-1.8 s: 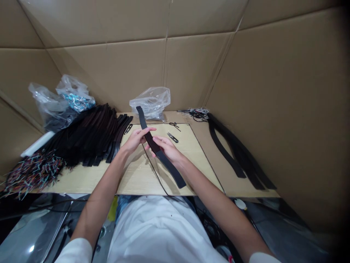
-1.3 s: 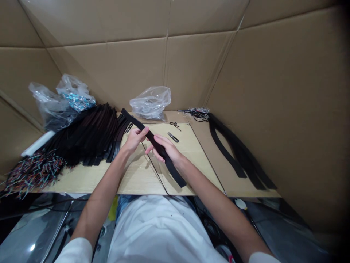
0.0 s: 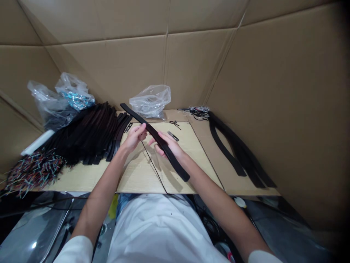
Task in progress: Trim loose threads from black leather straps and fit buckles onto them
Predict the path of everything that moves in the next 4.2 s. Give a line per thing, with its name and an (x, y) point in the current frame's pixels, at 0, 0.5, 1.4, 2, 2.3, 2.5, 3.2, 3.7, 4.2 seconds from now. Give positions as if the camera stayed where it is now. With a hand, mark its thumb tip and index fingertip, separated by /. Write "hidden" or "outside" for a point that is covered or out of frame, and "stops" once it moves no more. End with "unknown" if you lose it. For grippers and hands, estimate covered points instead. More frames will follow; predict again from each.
left hand: (147, 124)/(145, 133) (148, 126)/(150, 130) (151, 127)/(149, 127) (152, 132)/(150, 133) (152, 132)/(149, 134) (151, 133)/(153, 132) (150, 129)/(151, 131) (148, 128)/(148, 132) (149, 128)/(146, 133)
right hand: (156, 131)/(149, 134) (152, 135)/(149, 138) (159, 127)/(155, 124) (148, 141)/(158, 132) (148, 140)/(158, 132) (148, 143)/(156, 133) (159, 131)/(158, 133) (156, 133)/(148, 136) (156, 136)/(155, 135)

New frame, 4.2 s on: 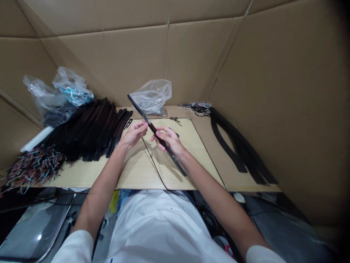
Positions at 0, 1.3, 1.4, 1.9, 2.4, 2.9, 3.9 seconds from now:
curved black strap with wrapped middle: (158, 137) (153, 135) (156, 140) (155, 144) (156, 144) (155, 139) (161, 138)
right hand: (156, 131)/(156, 131) (154, 130)/(150, 136) (153, 128)/(150, 136) (150, 132)/(148, 135) (151, 132)/(143, 137) (151, 133)/(146, 136) (156, 128)/(147, 136)

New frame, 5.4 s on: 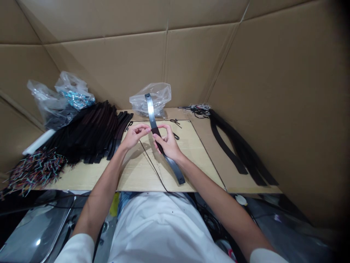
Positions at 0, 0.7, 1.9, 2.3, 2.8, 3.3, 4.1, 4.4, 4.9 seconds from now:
left hand: (152, 130)/(151, 131) (150, 128)/(149, 129) (149, 127)/(153, 129) (150, 126)/(150, 133) (150, 125)/(148, 130) (150, 126)/(151, 131) (147, 125)/(146, 131) (146, 123)/(149, 130) (148, 122)/(144, 132)
right hand: (152, 134)/(157, 128) (156, 131)/(158, 135) (154, 131)/(147, 139) (152, 135)/(146, 138) (153, 134)/(151, 136) (151, 137)/(151, 136) (153, 132)/(149, 137) (152, 134)/(148, 133) (153, 137)/(152, 123)

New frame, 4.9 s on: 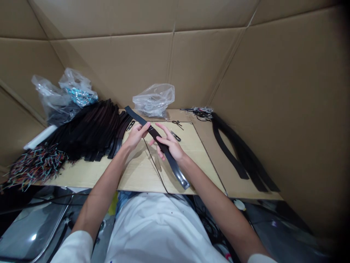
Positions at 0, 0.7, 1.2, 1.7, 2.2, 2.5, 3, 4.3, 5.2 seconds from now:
left hand: (151, 122)/(146, 132) (156, 127)/(153, 126) (157, 130)/(154, 130) (153, 129)/(150, 128) (152, 129)/(154, 128) (153, 127)/(153, 128) (154, 126)/(153, 131) (152, 125)/(150, 129) (149, 123)/(153, 123)
right hand: (156, 137)/(155, 123) (160, 132)/(159, 122) (159, 130)/(160, 128) (155, 137)/(155, 133) (158, 132)/(150, 135) (157, 134)/(153, 134) (155, 134)/(153, 137) (156, 135)/(154, 137) (157, 132)/(149, 136)

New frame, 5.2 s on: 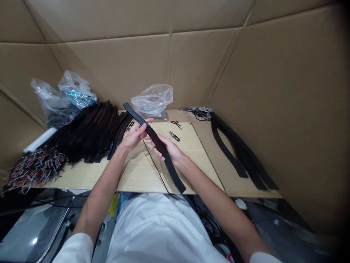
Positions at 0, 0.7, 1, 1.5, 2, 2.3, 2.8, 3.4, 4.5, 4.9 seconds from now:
curved black strap with wrapped middle: (161, 146) (161, 145) (161, 145) (163, 144) (163, 145) (156, 139) (157, 143) (159, 141) (158, 136) (158, 141)
left hand: (148, 124)/(152, 124) (151, 125)/(146, 126) (151, 125)/(148, 127) (155, 129)/(153, 131) (152, 128)/(151, 129) (149, 126)/(146, 127) (148, 129)/(147, 128) (150, 128)/(148, 128) (148, 128)/(149, 126) (151, 127)/(149, 130)
right hand: (156, 132)/(147, 137) (153, 135)/(157, 121) (154, 135)/(156, 121) (157, 132)/(158, 125) (158, 133)/(155, 130) (150, 129)/(149, 132) (151, 128)/(152, 130) (153, 129)/(150, 133) (156, 125)/(151, 135) (152, 128)/(149, 139)

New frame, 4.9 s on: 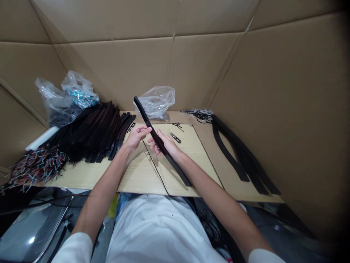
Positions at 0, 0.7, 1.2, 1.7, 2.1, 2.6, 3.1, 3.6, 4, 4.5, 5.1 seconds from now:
curved black strap with wrapped middle: (159, 142) (161, 146) (165, 147) (161, 146) (163, 153) (163, 148) stops
right hand: (154, 129)/(151, 140) (154, 130)/(149, 139) (158, 128)/(151, 138) (153, 131)/(149, 137) (156, 130)/(149, 143) (155, 132)/(151, 139) (156, 130)/(152, 140) (154, 132)/(148, 139) (155, 131)/(146, 144) (154, 135)/(150, 135) (152, 135)/(156, 127)

